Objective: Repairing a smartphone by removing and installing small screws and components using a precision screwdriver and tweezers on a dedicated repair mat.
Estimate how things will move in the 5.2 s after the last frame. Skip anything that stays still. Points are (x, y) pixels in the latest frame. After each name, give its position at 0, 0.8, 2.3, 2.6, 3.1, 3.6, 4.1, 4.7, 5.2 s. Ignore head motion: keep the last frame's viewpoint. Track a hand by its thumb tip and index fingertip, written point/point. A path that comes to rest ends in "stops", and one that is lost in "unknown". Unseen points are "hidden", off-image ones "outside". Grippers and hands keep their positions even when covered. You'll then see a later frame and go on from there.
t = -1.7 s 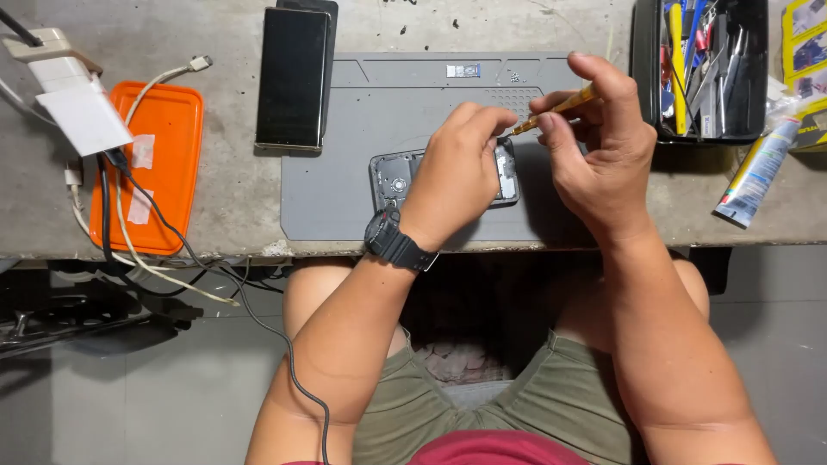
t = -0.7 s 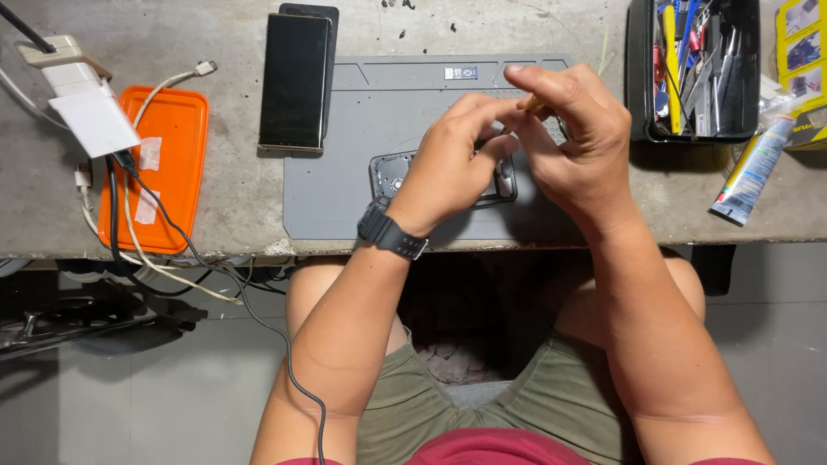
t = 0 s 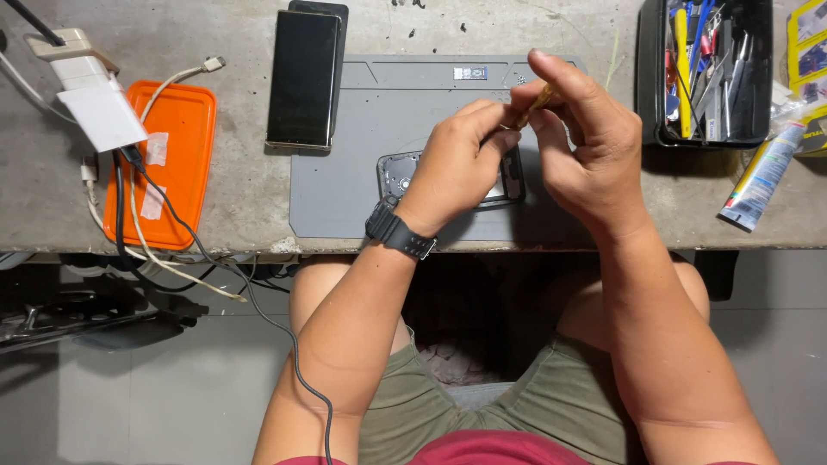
gold precision screwdriver: (536, 105) (496, 84) (476, 77) stops
metal tweezers: hidden (580, 121) (537, 149) (537, 149) (574, 99) (571, 93) (576, 95) (570, 137) (575, 143)
left hand: (513, 132)/(518, 136) (509, 120)/(503, 108) (498, 111)/(495, 94) stops
right hand: (543, 113)/(535, 59) (575, 126)/(575, 102) (538, 150)/(525, 143) (535, 149)/(521, 144) (580, 102)/(576, 92) (569, 95)/(569, 78) (577, 100)/(578, 78) (565, 137)/(569, 133) unknown

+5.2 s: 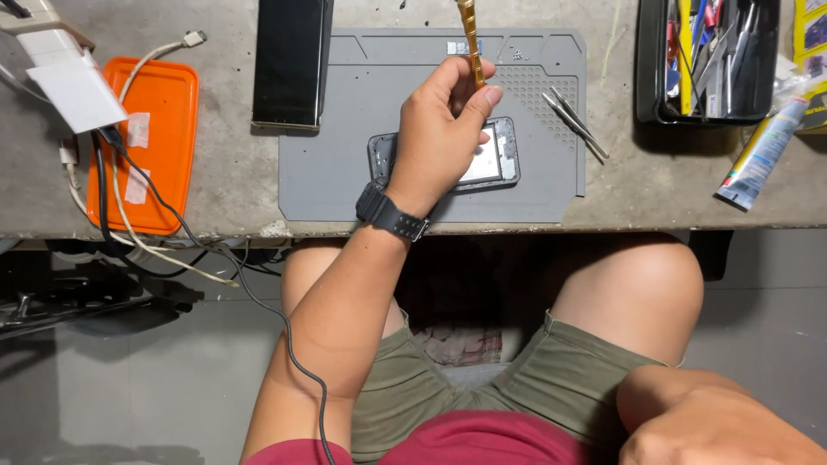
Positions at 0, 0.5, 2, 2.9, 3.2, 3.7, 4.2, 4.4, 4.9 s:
gold precision screwdriver: (474, 54) (507, 91) (521, 91) (516, 103) (520, 102) (523, 106) (537, 99) (533, 109) (523, 115)
left hand: (494, 92)/(496, 75) (508, 128)/(524, 95) (491, 125)/(517, 117) (516, 135)/(506, 130) (508, 132)/(512, 126) (515, 128)/(517, 123) (521, 138)/(521, 115) (509, 134)/(515, 125) (518, 140)/(516, 124)

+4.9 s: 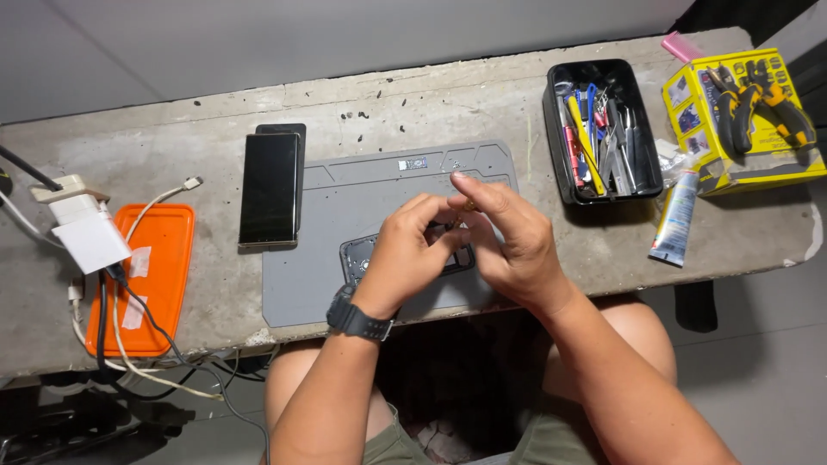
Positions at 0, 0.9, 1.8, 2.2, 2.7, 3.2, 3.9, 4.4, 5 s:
gold precision screwdriver: (460, 214) (449, 217) (425, 201) (392, 187) (379, 187) (361, 188) (366, 188) (381, 193) (467, 204)
metal tweezers: hidden hidden (501, 206) (496, 207) (482, 209) (457, 212) (503, 167) (510, 153) hidden
left hand: (464, 232)/(459, 220) (466, 225)/(454, 226) (462, 213)/(435, 214) (434, 188)/(426, 194) (419, 185)/(414, 189) (402, 185)/(397, 189) (408, 188)/(403, 192) (421, 197)/(415, 199) (472, 223)/(470, 202)
right hand: (464, 213)/(451, 182) (465, 214)/(471, 165) (506, 208)/(497, 198) (505, 207)/(491, 197) (464, 212)/(458, 205) (448, 215)/(446, 213) (497, 169)/(493, 176) (507, 159)/(500, 158) (483, 209)/(484, 174)

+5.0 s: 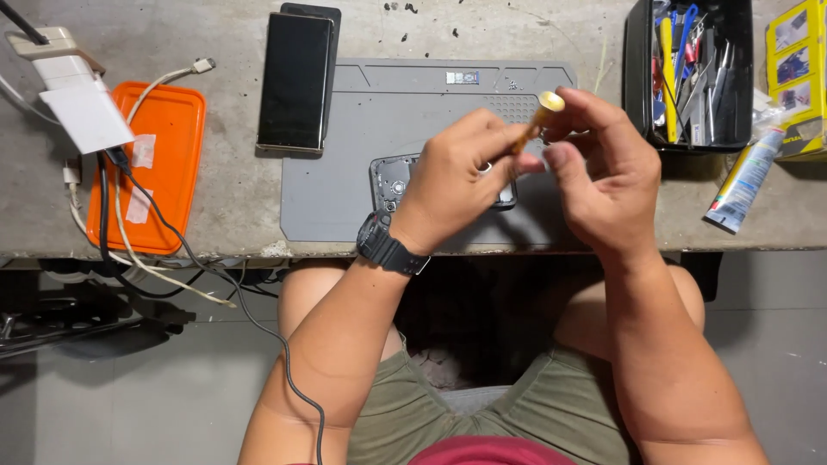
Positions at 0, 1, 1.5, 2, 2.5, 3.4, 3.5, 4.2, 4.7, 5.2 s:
gold precision screwdriver: (531, 129) (529, 146) (524, 146) (525, 154) (526, 153) (528, 143) (533, 146) (483, 129) (445, 103) (448, 104)
metal tweezers: hidden hidden hidden hidden hidden hidden hidden (551, 141) (535, 172) (535, 182)
left hand: (534, 153)/(535, 128) (508, 168)/(516, 166) (521, 178)/(487, 166) (524, 175)/(527, 167) (523, 180)/(516, 157) (519, 176)/(529, 141) (509, 174)/(524, 162) (521, 153)/(484, 148) (483, 115)/(474, 129) (485, 117)/(476, 130)
right hand: (549, 138)/(559, 95) (532, 149)/(538, 111) (529, 155)/(519, 118) (531, 153)/(527, 121) (526, 155)/(529, 121) (536, 151)/(540, 106) (526, 148)/(537, 112) (548, 141)/(547, 118) (528, 177)/(528, 167) (524, 185)/(520, 179)

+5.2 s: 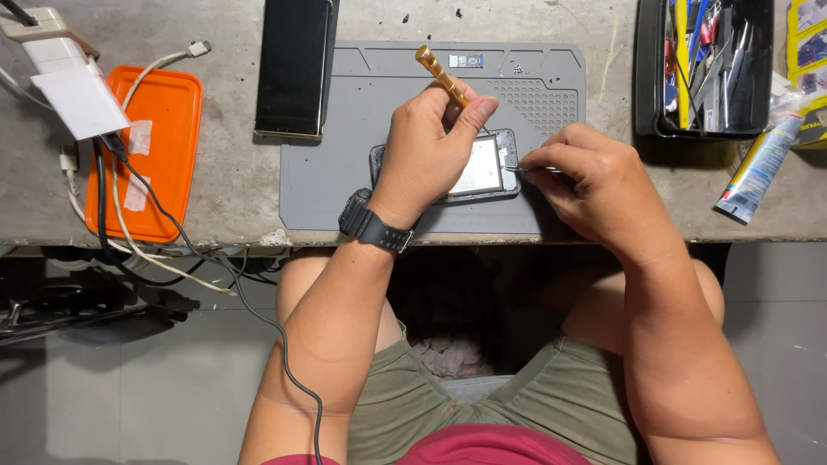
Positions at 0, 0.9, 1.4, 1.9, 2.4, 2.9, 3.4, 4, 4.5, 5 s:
gold precision screwdriver: (451, 88) (451, 90) (450, 96) (502, 113) (547, 141) (543, 151) (528, 166) (522, 172) (537, 170) (533, 168)
metal tweezers: (540, 169) (574, 121) (569, 100) (572, 103) (577, 107) (584, 113) stops
left hand: (489, 102)/(479, 115) (487, 102)/(481, 116) (487, 110)/(480, 121) (517, 137)/(523, 128) (516, 175)/(516, 178) (513, 180)/(527, 181) (521, 191)/(525, 182) (521, 193)/(513, 186) (535, 203)/(505, 178) (517, 187)/(527, 181)
right hand: (528, 173)/(524, 166) (569, 125)/(564, 115) (575, 100)/(571, 87) (553, 127)/(566, 75) (537, 152)/(550, 104) (516, 159)/(534, 126) (513, 171)/(515, 144) (526, 175)/(508, 146) (527, 179)/(527, 138) (536, 170)/(532, 129)

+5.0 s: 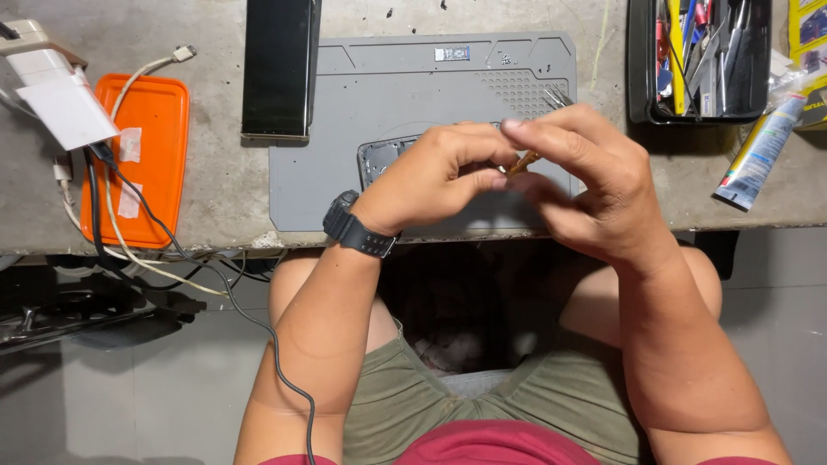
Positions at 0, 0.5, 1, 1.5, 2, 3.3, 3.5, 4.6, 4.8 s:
gold precision screwdriver: (521, 164) (521, 164) (518, 145) (472, 98) (468, 91) (467, 96) (469, 97) (470, 96) (491, 93)
metal tweezers: (561, 103) (561, 103) (561, 103) (534, 164) (515, 192) (558, 90) (557, 91) (559, 97) (580, 123)
left hand: (507, 183)/(517, 178) (508, 181)/(532, 173) (520, 182)/(502, 168) (495, 137)/(486, 129) (490, 130)/(481, 122) (490, 134)/(481, 126) (490, 136)/(483, 126) (491, 135)/(484, 125) (506, 136)/(514, 112)
right hand: (524, 166)/(515, 125) (532, 161)/(517, 129) (587, 110)/(581, 77) (541, 163)/(525, 149) (530, 199)/(511, 185) (566, 91)/(560, 76) (565, 90)/(557, 77) (567, 105)/(563, 78) (561, 103)/(565, 67)

